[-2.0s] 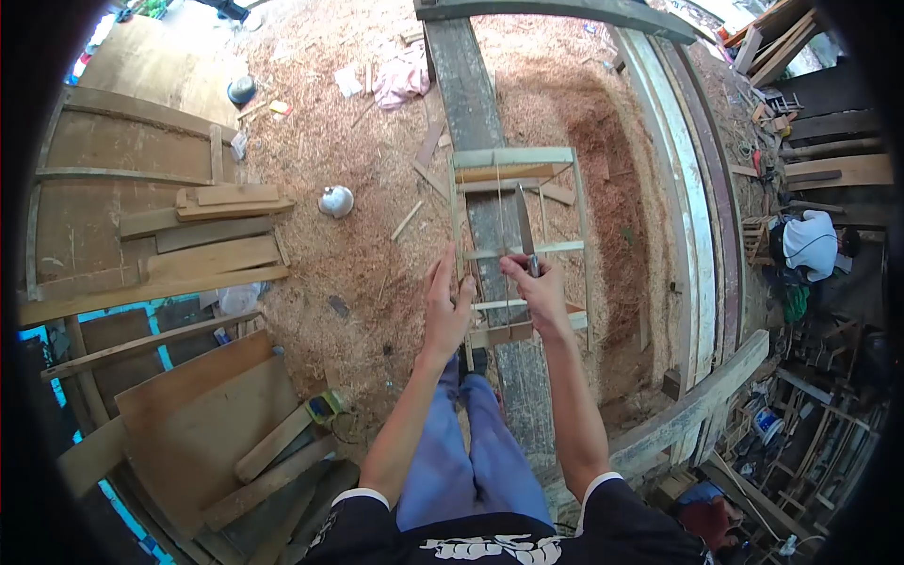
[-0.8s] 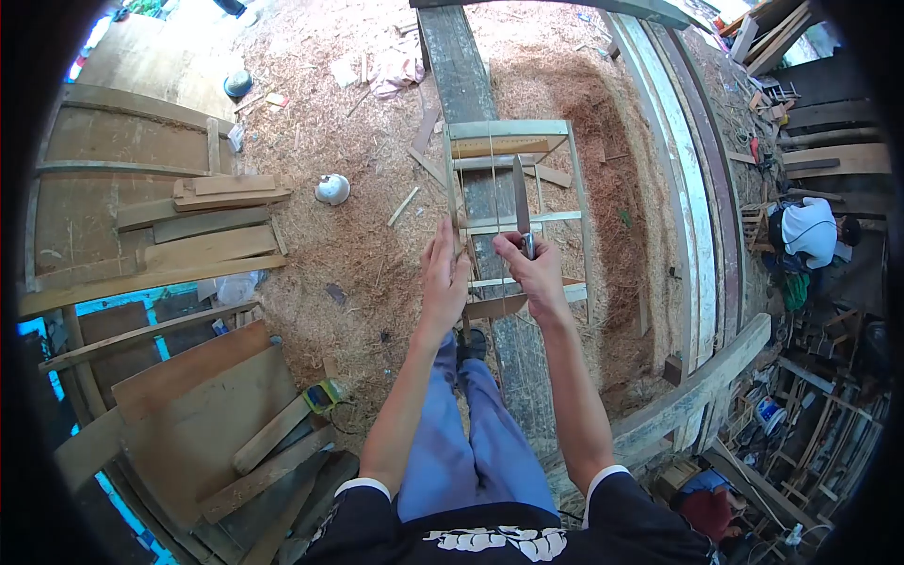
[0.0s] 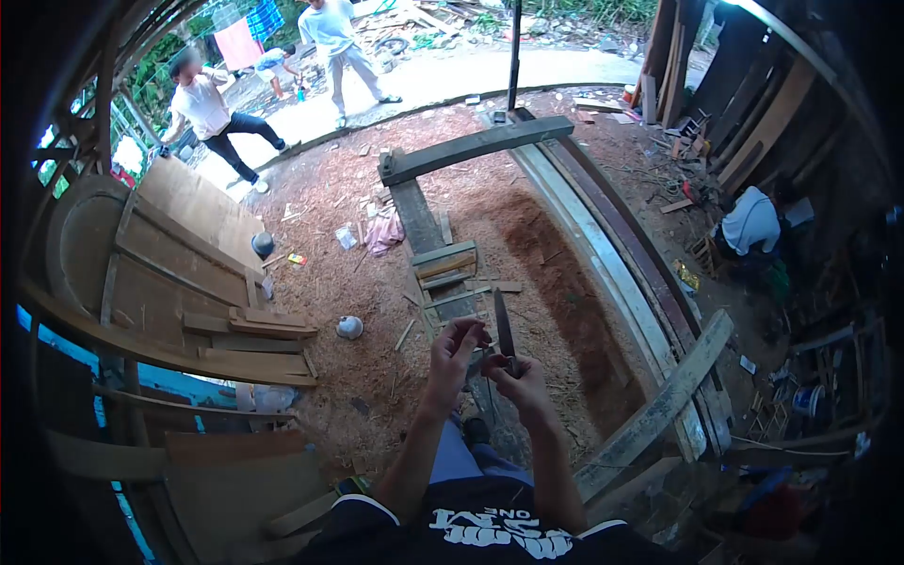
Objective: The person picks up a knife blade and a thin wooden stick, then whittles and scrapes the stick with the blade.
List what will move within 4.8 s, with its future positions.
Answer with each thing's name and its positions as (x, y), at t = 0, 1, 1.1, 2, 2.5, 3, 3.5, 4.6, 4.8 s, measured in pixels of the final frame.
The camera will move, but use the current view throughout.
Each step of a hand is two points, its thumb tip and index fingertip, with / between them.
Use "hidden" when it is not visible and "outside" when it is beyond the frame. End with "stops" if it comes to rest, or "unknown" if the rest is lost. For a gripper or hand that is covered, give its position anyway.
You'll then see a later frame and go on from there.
steel knife with dark handle: (506, 339) (526, 414) (533, 401) (480, 390) (513, 356) (500, 376) (477, 409) (504, 377) (532, 357)
thin wooden stick: (482, 362) (487, 456) (482, 452) (447, 443) (448, 434) (458, 430) (454, 442) (457, 428) (458, 427)
left hand: (476, 328)/(482, 323) (513, 417)/(522, 388) (504, 421)/(514, 393) (455, 412)/(472, 390) (456, 411)/(471, 386) (462, 409)/(477, 406) (467, 408)/(483, 390) (465, 410)/(478, 385) (464, 414)/(480, 389)
right hand: (487, 367)/(484, 363) (533, 426)/(549, 396) (540, 413)/(559, 384) (492, 403)/(501, 378) (502, 381)/(516, 362) (505, 392)/(517, 368) (492, 419)/(505, 393) (508, 391)/(521, 374) (526, 373)/(541, 353)

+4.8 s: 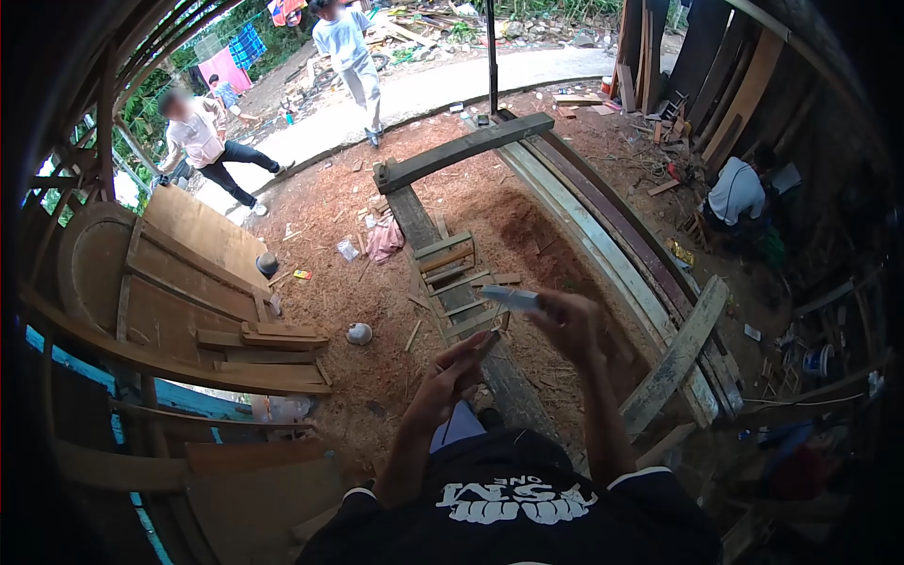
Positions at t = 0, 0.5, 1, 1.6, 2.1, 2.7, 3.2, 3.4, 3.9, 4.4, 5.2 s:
steel knife with dark handle: (525, 301) (492, 345) (502, 326) (498, 337) (508, 326) (483, 361) (488, 356) (480, 362) (487, 360) (507, 338) (573, 280)
thin wooden stick: (468, 371) (474, 381) (473, 371) (477, 362) (480, 353) (484, 364) (485, 365) (483, 369) (483, 365) (474, 360) (457, 360)
left hand: (472, 357)/(484, 336) (486, 354)/(494, 335) (479, 357)/(488, 338) (481, 364)/(490, 341) (475, 352)/(482, 333) (479, 365)/(485, 342) (481, 367)/(488, 345) (476, 366)/(486, 345) (480, 363)/(490, 342) (474, 353)/(483, 331) (450, 366)/(459, 349)
right hand: (522, 315)/(533, 297) (505, 351)/(514, 329) (513, 339)/(521, 323) (508, 346)/(516, 326) (510, 340)/(520, 321) (488, 373)/(498, 346) (496, 364)/(506, 342) (487, 376)/(495, 346) (493, 371)/(502, 344) (510, 351)/(526, 323) (562, 296)/(578, 289)

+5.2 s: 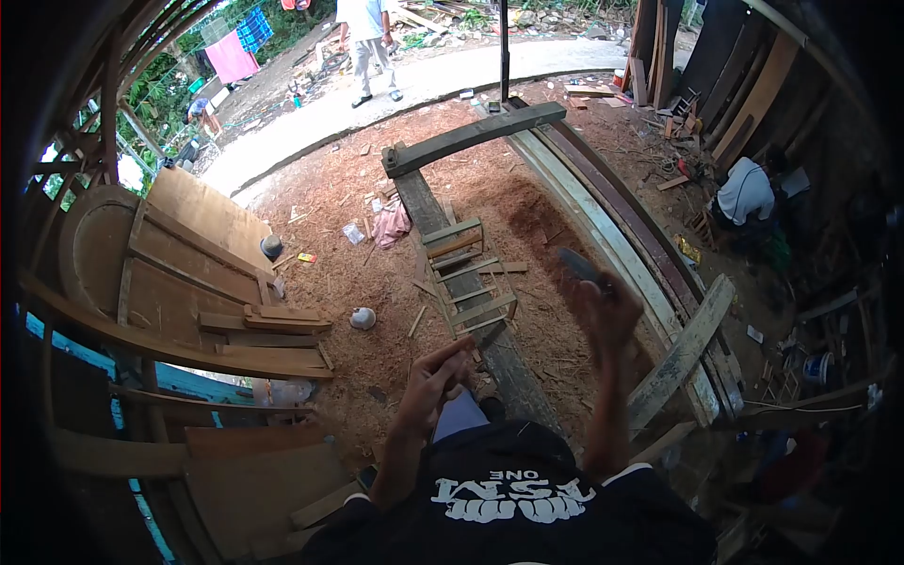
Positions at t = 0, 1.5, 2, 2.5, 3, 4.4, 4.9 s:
steel knife with dark handle: (588, 271) (476, 338) (509, 316) (489, 338) (499, 334) (548, 290) (546, 330)
thin wooden stick: (468, 349) (477, 341) (489, 333) (489, 339) (488, 341) (487, 344) (490, 337)
left hand: (461, 355)/(470, 338) (474, 343)/(481, 324) (477, 347)/(488, 336) (482, 346)/(492, 334) (485, 346)/(494, 342) (479, 363)/(489, 341) (467, 356)/(481, 342)
right hand: (576, 288)/(593, 281) (481, 349)/(493, 328) (512, 327)/(525, 311) (494, 348)/(504, 325) (504, 346)/(516, 322) (544, 304)/(556, 291) (524, 330)/(528, 329)

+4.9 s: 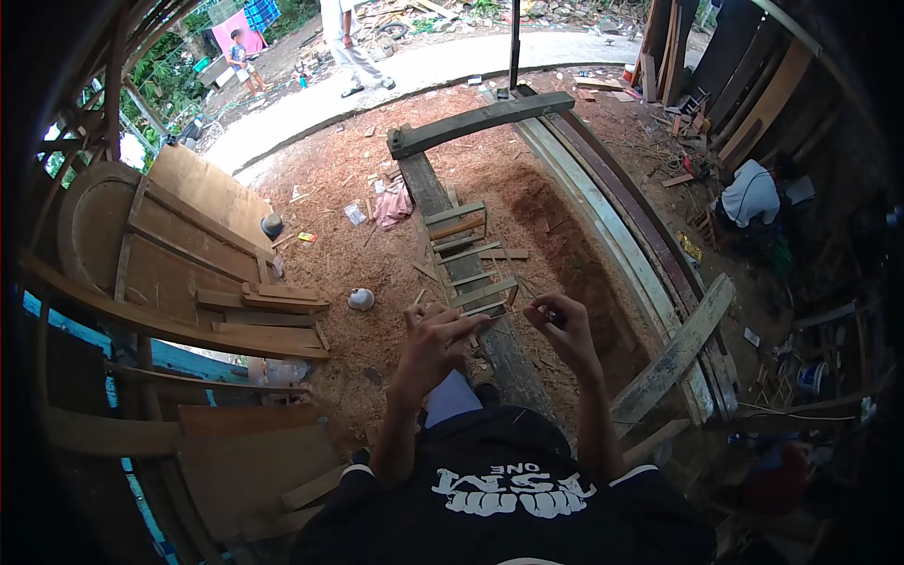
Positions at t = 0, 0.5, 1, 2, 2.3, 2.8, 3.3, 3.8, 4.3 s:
steel knife with dark handle: (549, 314) (551, 310) (511, 328) (503, 340) (528, 314) (501, 337) (503, 333) (471, 359) (490, 308)
thin wooden stick: (493, 318) (505, 331) (488, 324) (488, 346) (486, 342) (491, 338) (498, 343) (492, 337) (481, 291)
left hand: (468, 336)/(483, 322) (469, 312)/(462, 293) (458, 310)/(466, 298) (472, 364)/(479, 346) (469, 379)/(478, 359) (477, 369)/(482, 344) (485, 372)/(495, 366) (475, 360)/(483, 356) (461, 349)/(465, 328)
right hand: (527, 312)/(531, 312) (516, 326)/(512, 328) (498, 343)/(497, 341) (505, 350)/(521, 324) (526, 326)/(545, 303) (503, 353)/(517, 328) (509, 346)/(522, 326) (489, 356)/(501, 330) (487, 326)/(505, 303)

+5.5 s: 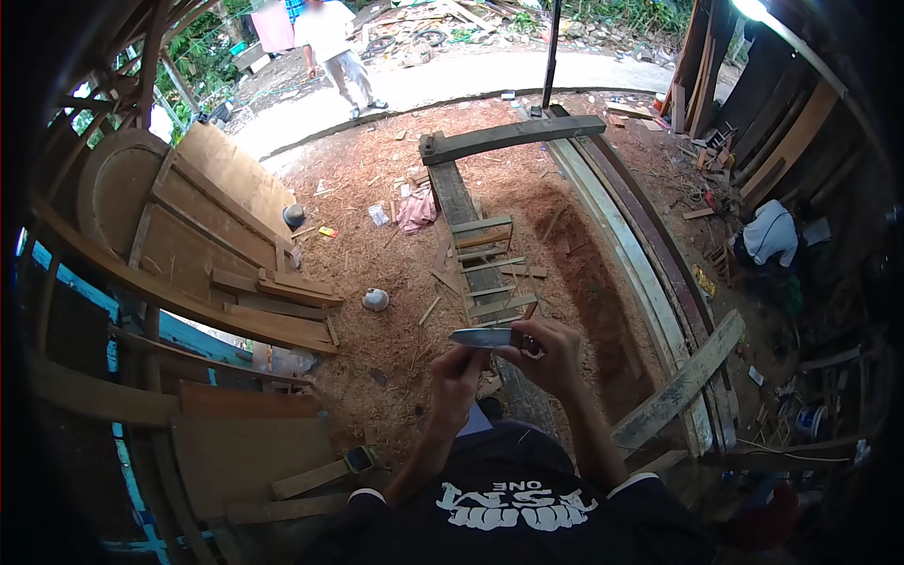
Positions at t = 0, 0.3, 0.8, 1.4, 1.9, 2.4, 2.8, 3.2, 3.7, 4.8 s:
steel knife with dark handle: (496, 338) (560, 290) (548, 316) (613, 269) (535, 310) (540, 299) (534, 307) (522, 320) (519, 320) (528, 330)
thin wooden stick: (506, 321) (524, 300) (558, 297) (569, 288) (554, 288) (538, 300) (547, 296) (561, 310) (563, 307) (579, 322)
left hand: (484, 352)/(491, 347) (502, 350)/(507, 342) (534, 333)/(540, 326) (538, 324)/(542, 310) (525, 321)/(531, 318) (509, 339)/(515, 325) (513, 343)/(521, 332) (510, 330)/(516, 326) (508, 336)/(513, 324) (519, 345)/(518, 343)
right hand: (499, 352)/(516, 327) (555, 305)/(568, 296) (552, 327)/(564, 309) (605, 281)/(620, 279) (544, 322)/(549, 285) (547, 315)/(552, 293) (544, 320)/(541, 301) (530, 334)/(525, 319) (522, 334)/(524, 320) (528, 343)/(540, 332)

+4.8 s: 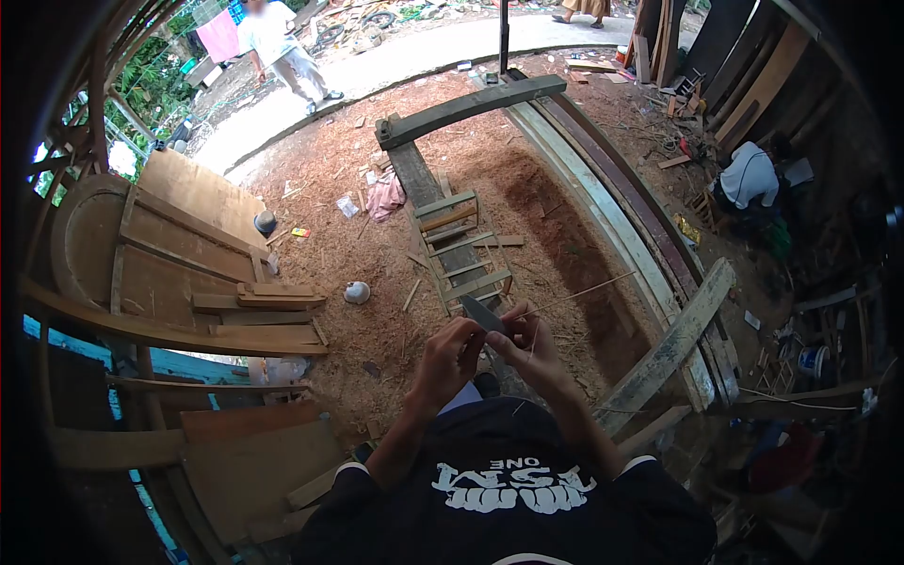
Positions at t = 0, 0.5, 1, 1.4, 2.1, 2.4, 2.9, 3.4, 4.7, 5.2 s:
steel knife with dark handle: (489, 321) (488, 323) (488, 322) (489, 318) (494, 299) (490, 308) (492, 311) (492, 319) (542, 299) (499, 306)
thin wooden stick: (544, 305) (540, 316) (543, 315) (545, 311) (547, 282) (540, 289) (547, 298) (546, 301) (561, 299) (536, 306)
left hand: (483, 336)/(481, 334) (471, 345)/(475, 335) (469, 341)/(473, 331) (467, 336)/(472, 325) (481, 327)/(487, 317) (489, 331)/(490, 317) (487, 334)/(488, 326) (492, 338)/(496, 322) (468, 363)/(476, 352) (500, 331)/(501, 328)
right hand: (489, 335)/(503, 320) (487, 338)/(505, 323) (489, 337)/(508, 320) (494, 333)/(506, 320) (493, 318)/(500, 306) (491, 323)/(499, 312) (491, 330)/(502, 317) (496, 335)/(508, 321) (539, 316)/(549, 314) (503, 324)/(514, 320)

